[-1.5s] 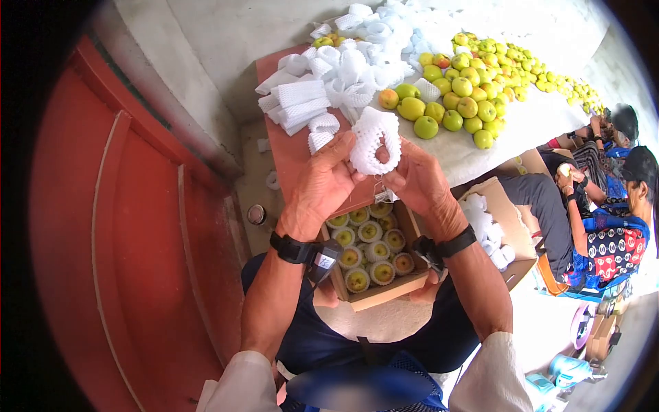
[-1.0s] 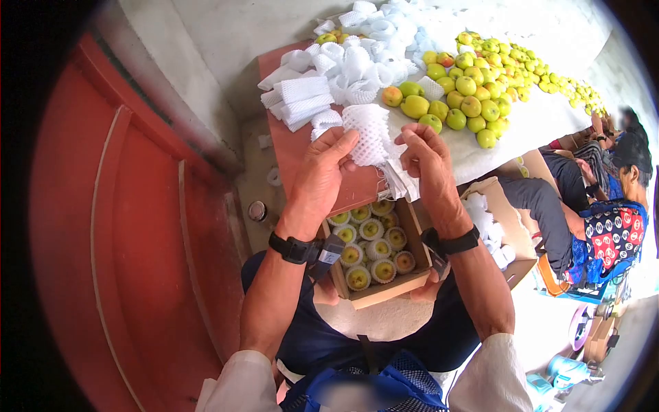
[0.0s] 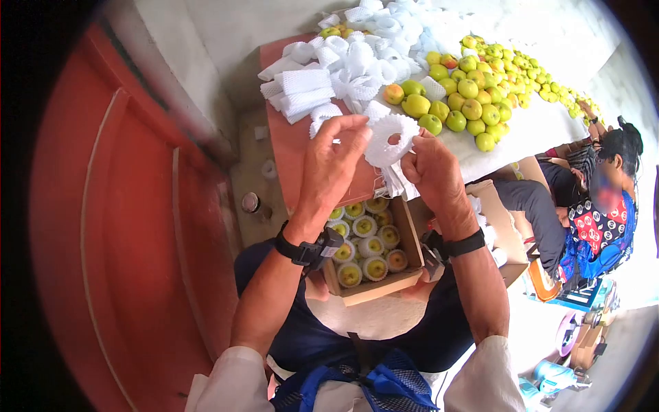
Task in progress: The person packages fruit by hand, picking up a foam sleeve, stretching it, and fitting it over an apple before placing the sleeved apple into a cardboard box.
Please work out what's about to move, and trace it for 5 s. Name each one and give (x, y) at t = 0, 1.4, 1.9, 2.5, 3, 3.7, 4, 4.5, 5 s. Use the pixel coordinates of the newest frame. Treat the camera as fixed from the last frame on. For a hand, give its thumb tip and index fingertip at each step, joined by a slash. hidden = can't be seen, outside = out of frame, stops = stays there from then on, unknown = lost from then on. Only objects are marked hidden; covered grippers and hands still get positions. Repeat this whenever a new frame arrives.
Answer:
white foam net sleeve: (390, 140) (393, 169) (340, 120) (319, 114) (310, 111) (314, 112) (311, 112) (328, 119) (340, 149)
round green apple: (429, 125) (429, 125) (429, 124) (403, 131) (387, 139) (348, 170) stops
left hand: (370, 133)/(365, 123) (372, 154)/(385, 155) (319, 118)/(321, 100) (293, 111)/(301, 94) (285, 111)/(296, 99) (287, 110)/(295, 97) (284, 110)/(292, 96) (290, 115)/(309, 106) (320, 141)/(330, 137)
right hand: (409, 142)/(398, 136) (399, 157)/(389, 148) (426, 131)/(441, 128) (412, 121)/(401, 128) (403, 121)/(378, 132) (347, 171)/(351, 163) (342, 170)/(346, 157) (351, 149)/(345, 127) (365, 124)/(347, 134)

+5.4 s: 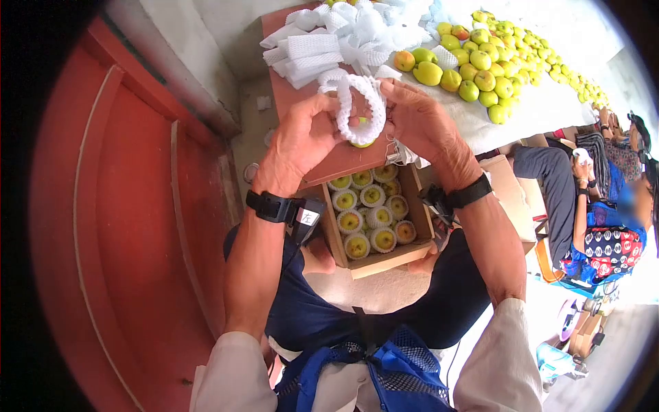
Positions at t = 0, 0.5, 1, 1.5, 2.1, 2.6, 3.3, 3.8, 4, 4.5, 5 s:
white foam net sleeve: (359, 109) (364, 128) (363, 130) (365, 128) (378, 127) (394, 127) (413, 123) (412, 126) (418, 126) (425, 130) (419, 123)
round green apple: (361, 133) (361, 133) (363, 128) (365, 125) (379, 123) (395, 121) (411, 117) (411, 120) (417, 119) (423, 127) (416, 119)
left hand: (347, 116)/(349, 103) (340, 120)/(348, 121) (342, 124)/(347, 127) (342, 121)/(347, 124) (357, 119)/(364, 118) (375, 122)/(384, 120) (388, 121)/(398, 117) (388, 123)/(394, 118) (390, 125)/(397, 122) (403, 120)/(410, 118) (400, 118)/(406, 113)
right hand: (386, 83)/(367, 89) (381, 115)/(375, 116) (378, 115)/(376, 117) (382, 112)/(381, 113) (401, 108)/(396, 108) (424, 98)/(416, 99) (448, 87)/(428, 92) (444, 94)/(423, 99) (448, 94)/(425, 100) (449, 87)/(421, 97) (449, 100)/(424, 98)

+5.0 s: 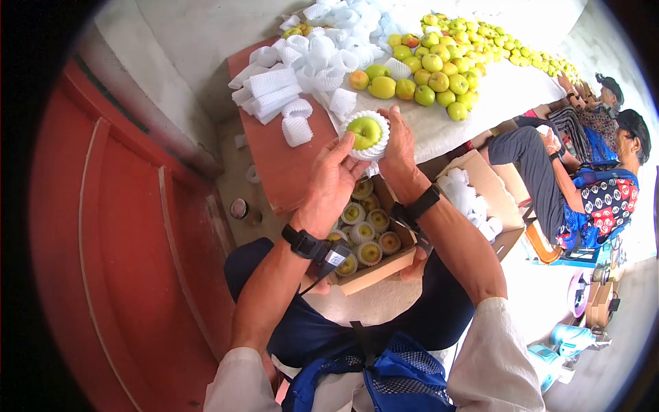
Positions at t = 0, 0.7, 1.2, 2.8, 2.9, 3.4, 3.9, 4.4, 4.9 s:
white foam net sleeve: (366, 136) (357, 145) (352, 180) (389, 243) (387, 245) (385, 243) (391, 242) stops
round green apple: (364, 133) (362, 134) (364, 155) hidden hidden hidden (391, 241) stops
left hand: (348, 135)/(356, 129) (339, 136)/(347, 133) (351, 163)/(350, 164) (309, 140)/(318, 140) (298, 134)/(308, 133) (235, 118)/(245, 111) (217, 119)/(225, 112) (219, 117)/(229, 107) (222, 115)/(232, 104)
right hand: (397, 108)/(376, 112) (370, 130)/(373, 113) (353, 195)/(356, 155) (394, 243)/(390, 236) (394, 245)/(390, 235) (388, 247)/(384, 228) (342, 216)/(342, 206) (356, 116)/(361, 118) (360, 101)/(342, 94)

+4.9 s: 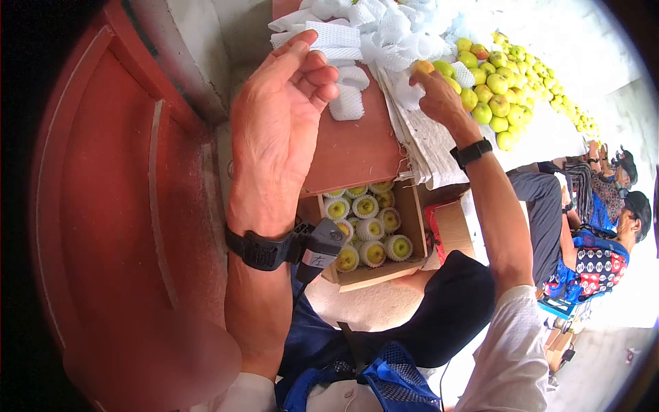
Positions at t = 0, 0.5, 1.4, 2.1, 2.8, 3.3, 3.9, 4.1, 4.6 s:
white foam net sleeve: (409, 91) (427, 100) (480, 159) (485, 160) (507, 183) (516, 207) (511, 216) (509, 204) (512, 194)
left hand: (298, 47)/(314, 38) (321, 47)/(333, 42) (439, 121)/(451, 127) (459, 127)/(462, 121) (477, 144)/(486, 144) (485, 171)/(493, 172) (487, 187)/(493, 185) (481, 176)/(487, 170) (481, 172)/(486, 159)
right hand: (428, 96)/(411, 80) (433, 112)/(435, 101) (480, 142)/(458, 135) (487, 154)/(466, 142) (507, 156)/(491, 136) (516, 158)/(494, 138) (506, 159)/(490, 142) (510, 158)/(490, 141) (521, 167)/(496, 139)

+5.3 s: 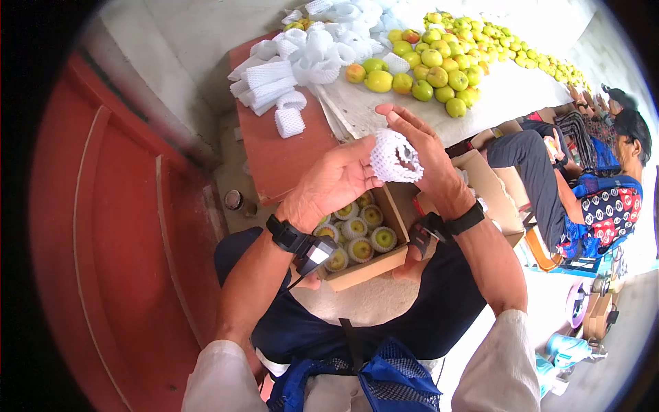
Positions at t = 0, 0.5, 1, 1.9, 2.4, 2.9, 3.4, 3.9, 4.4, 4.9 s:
white foam net sleeve: (396, 157) (391, 161) (385, 172) (353, 128) (370, 122) (364, 145) (373, 154) (380, 152) (382, 129) (357, 110)
left hand: (369, 140)/(388, 136) (366, 149)/(381, 148) (367, 149)/(382, 153) (354, 137)/(345, 131) (354, 134)/(355, 123) (334, 121)/(355, 125) (347, 131)/(367, 134) (359, 128)/(375, 135) (366, 109)/(383, 124) (343, 92)/(364, 106)
right hand: (396, 117)/(379, 114) (392, 117)/(371, 121) (383, 123)/(366, 126) (383, 133)/(373, 140) (399, 124)/(381, 118) (391, 131)/(363, 127) (389, 133)/(368, 127) (390, 121)/(373, 115) (369, 68)/(373, 56) (352, 84)/(357, 66)

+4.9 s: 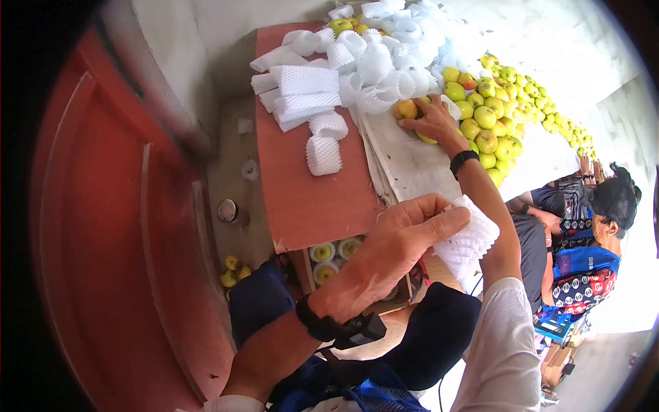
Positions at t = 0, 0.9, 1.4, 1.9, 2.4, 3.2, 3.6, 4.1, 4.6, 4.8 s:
white foam net sleeve: (465, 235) (468, 233) (471, 233) (475, 226) (351, 127) (306, 117) (323, 105) (358, 123) (400, 175) (389, 174)
red-blushed yellow apple: (406, 110) (377, 158) (370, 157) (394, 143) (408, 167) (358, 207) (350, 205) (358, 205) stops
oblong green apple: (423, 103) (398, 136) stops
yellow-green apple: (427, 134) (394, 162) (388, 166) (391, 175) (395, 190) (395, 190) (395, 190) hidden hidden hidden
left hand: (461, 209)/(468, 226) (475, 207)/(479, 225) (478, 208)/(478, 227) (470, 202)/(478, 208) (293, 111)/(317, 105) (261, 90)/(287, 80) (284, 78)/(316, 65) (319, 97)/(344, 97) (378, 155)/(391, 157) (368, 143)/(382, 144)
right hand: (405, 126)/(412, 104) (385, 173)/(382, 142) (378, 171)/(374, 139) (415, 142)/(390, 132) (434, 157)/(403, 147) (357, 212)/(358, 188) (349, 215)/(349, 185) (406, 151)/(384, 148) (433, 154)/(415, 151) (423, 155)/(405, 155)

